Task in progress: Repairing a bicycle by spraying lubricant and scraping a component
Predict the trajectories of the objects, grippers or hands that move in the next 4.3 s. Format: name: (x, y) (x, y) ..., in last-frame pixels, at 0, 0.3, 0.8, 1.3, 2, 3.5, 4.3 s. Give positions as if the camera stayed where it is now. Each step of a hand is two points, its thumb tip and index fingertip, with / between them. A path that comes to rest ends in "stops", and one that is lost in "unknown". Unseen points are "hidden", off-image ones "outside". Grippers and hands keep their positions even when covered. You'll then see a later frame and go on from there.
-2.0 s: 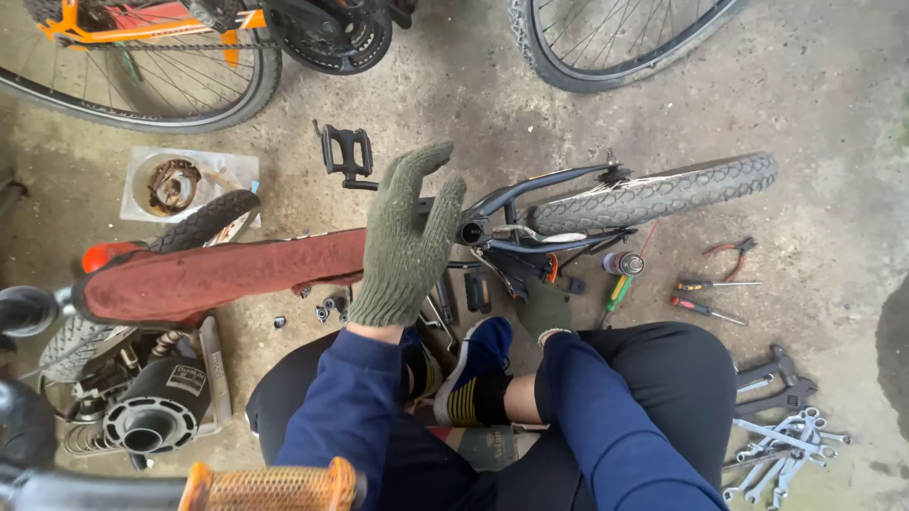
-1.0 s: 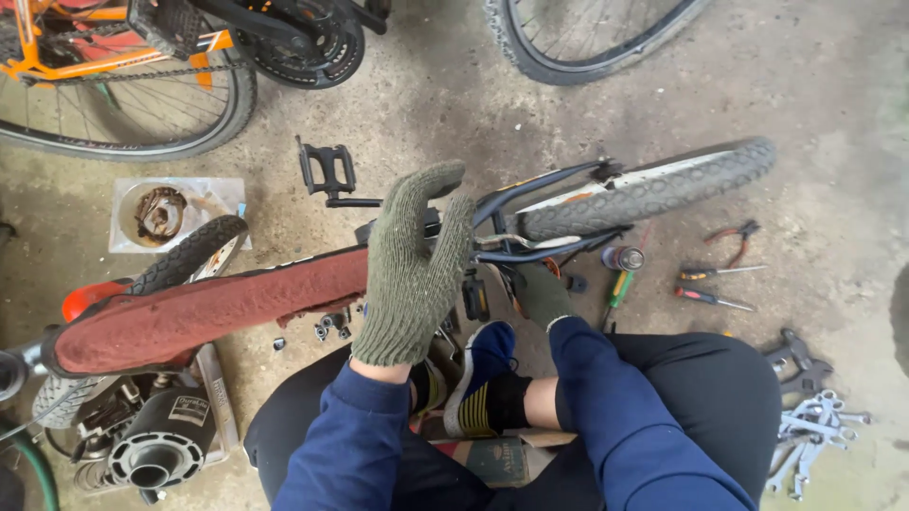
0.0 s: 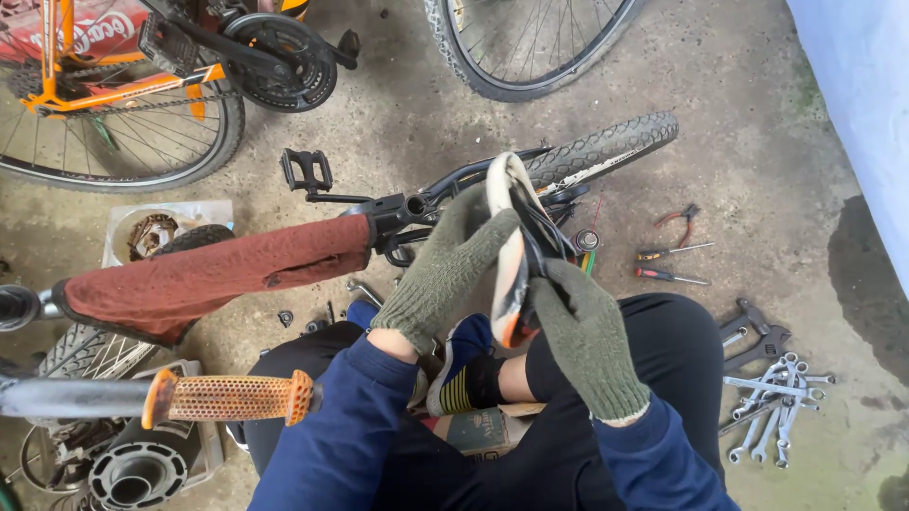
black, white and orange bicycle saddle: (520, 253) (474, 208) (404, 172) (424, 178) (475, 213) (475, 198) (466, 197)
worn white toothbrush: hidden hidden hidden (515, 200) (529, 209) (532, 187) (481, 153)
left hand: (522, 211)/(498, 185) (459, 145)/(431, 151) (327, 115)/(332, 128) (375, 93)/(354, 124) (482, 138)/(465, 150) (424, 110)/(411, 89) (444, 116)/(435, 96)
right hand: (526, 289)/(541, 263) (485, 266)/(484, 236) (483, 216)/(481, 203) (510, 186)/(522, 178) (497, 211)/(504, 191) (495, 188)/(512, 190) (482, 169)/(496, 136)

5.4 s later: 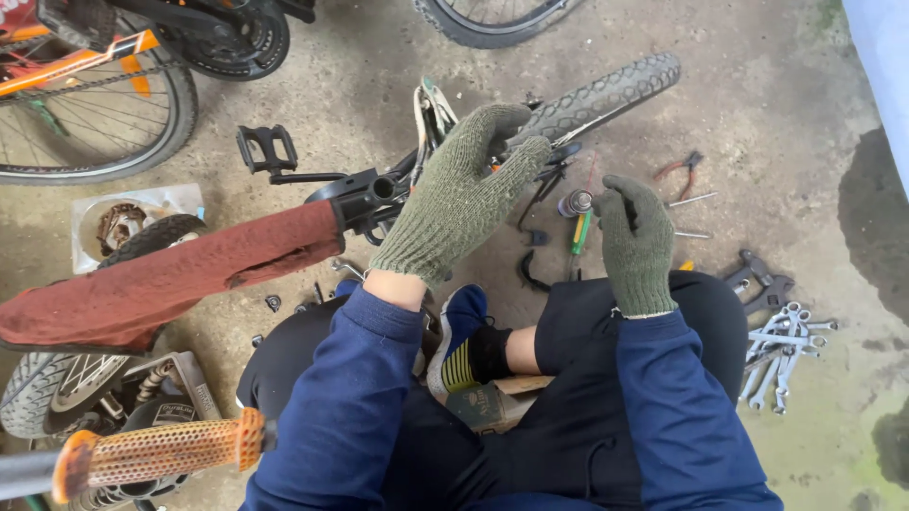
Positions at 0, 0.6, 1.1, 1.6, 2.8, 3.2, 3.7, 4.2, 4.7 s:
left hand: (539, 157)/(529, 118) (509, 137)/(488, 93) (525, 165)/(501, 171) (517, 167)/(501, 167) (492, 290)/(504, 264) (485, 156)/(503, 135) (599, 105)/(604, 103) (576, 95)/(586, 88) (583, 116)/(589, 113)
right hand: (611, 201)/(608, 183) (585, 215)/(654, 165) (567, 269)/(610, 261) (632, 323)/(643, 290) (610, 292)/(612, 259) (603, 270)/(605, 245) (551, 289)/(551, 278) (552, 300)/(551, 299) (553, 300)/(554, 301)

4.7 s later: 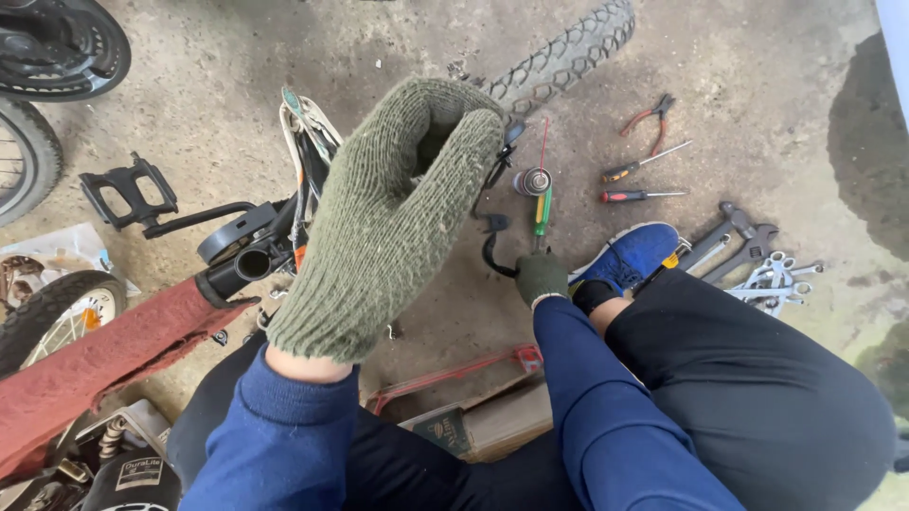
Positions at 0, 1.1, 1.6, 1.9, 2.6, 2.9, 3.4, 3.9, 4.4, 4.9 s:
curved black plastic saddle guard: (496, 264) (575, 285) (624, 249) (534, 294) (588, 288) (695, 303) (594, 280) (490, 290) (483, 284) (492, 280)
left hand: (488, 136)/(501, 122) (543, 178)/(541, 178) (494, 137)/(518, 132) (470, 142)/(531, 143) (469, 131)/(516, 150) (462, 151)/(504, 175) (500, 196)/(505, 142) (539, 214)/(531, 176) (473, 220)/(484, 138) (518, 308)/(535, 268)
right hand: (527, 269)/(528, 269) (601, 267)/(594, 222) (649, 190)/(629, 179) (536, 292)/(561, 264) (609, 256)/(628, 221) (698, 209)/(734, 114) (595, 219)/(613, 159) (503, 268)/(504, 265) (514, 268)/(530, 248) (506, 252)/(505, 245)

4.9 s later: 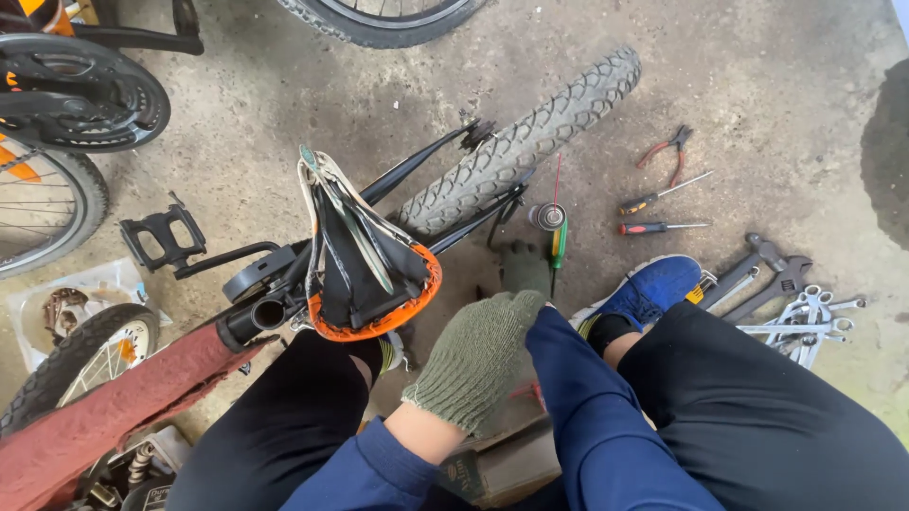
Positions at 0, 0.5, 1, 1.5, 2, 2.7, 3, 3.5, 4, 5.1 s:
worn white toothbrush: (355, 230) (355, 230) (355, 230) (355, 230) (355, 230) (377, 229) (391, 211) (372, 198) (483, 228) (536, 232)
small black plastic cap: (522, 268) (530, 273) (537, 278) (518, 378) (480, 411) (241, 299) (190, 310) (165, 307) (272, 366) (515, 324)
left hand: (526, 338)/(542, 299) (517, 339)/(533, 295) (487, 307)/(497, 283) (524, 297)/(508, 250) (524, 285)/(525, 207) (340, 227)/(311, 156) (321, 225)/(310, 186) (317, 220)/(305, 197) (411, 241)/(432, 215) (547, 236)/(573, 180)
right hand: (523, 274)/(522, 268) (514, 256)/(515, 253) (534, 270)/(540, 263) (522, 278)/(523, 258) (516, 273)/(515, 236) (362, 194)/(367, 172) (366, 152)/(368, 139) (336, 143)/(353, 127) (494, 156)/(499, 112) (653, 139)/(637, 149)

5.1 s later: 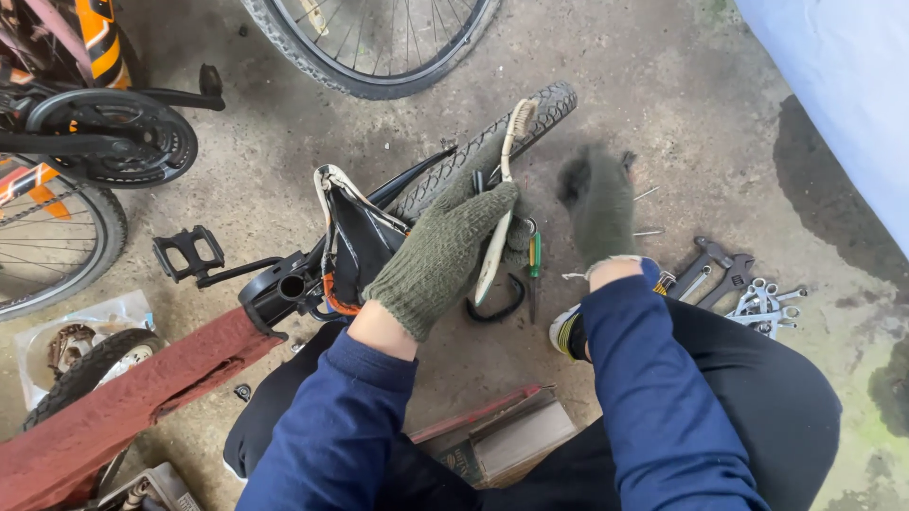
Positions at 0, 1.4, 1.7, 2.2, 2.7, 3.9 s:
worn white toothbrush: (504, 203) (459, 192) (466, 184) (482, 188) stops
small black plastic cap: (480, 180) (426, 163) (428, 159) (441, 163) stops
lubricant spray can with red straw: (527, 229) (571, 219) (561, 185) (603, 209) (600, 215) (594, 208)
left hand: (511, 200)/(529, 163) (449, 156)/(453, 129) (459, 153)/(460, 118) (473, 154)/(468, 108) (467, 159)/(465, 112) (476, 158)/(472, 105)
right hand: (594, 145)/(583, 155) (569, 244)/(582, 191) (583, 174)/(619, 102) (593, 187)/(713, 90) (561, 210)/(618, 140) (536, 185)/(604, 132)

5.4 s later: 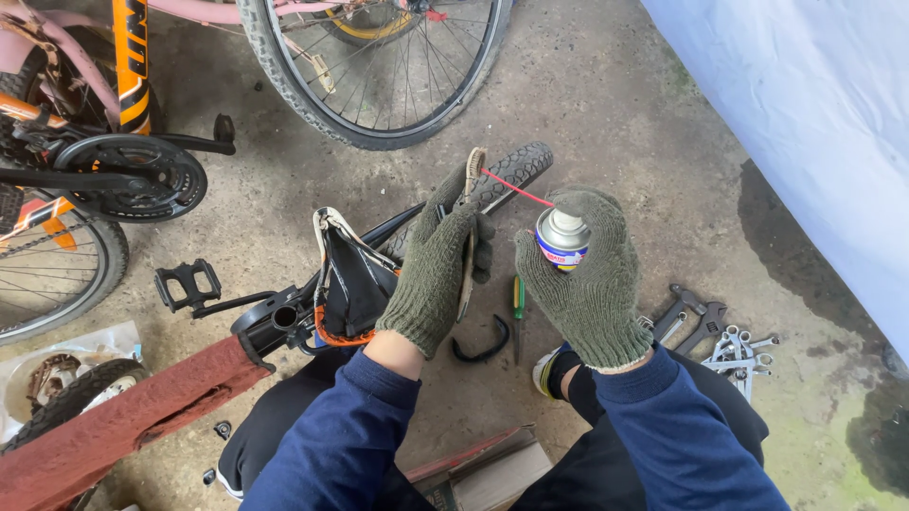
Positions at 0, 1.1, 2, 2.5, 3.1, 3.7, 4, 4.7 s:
right hand: (523, 240)/(563, 199) (518, 227)/(557, 192) (531, 216)/(569, 183) (515, 226)/(549, 193) (513, 224)/(570, 192) (519, 229)/(547, 196) (525, 219)/(558, 185) (524, 216)/(559, 190)

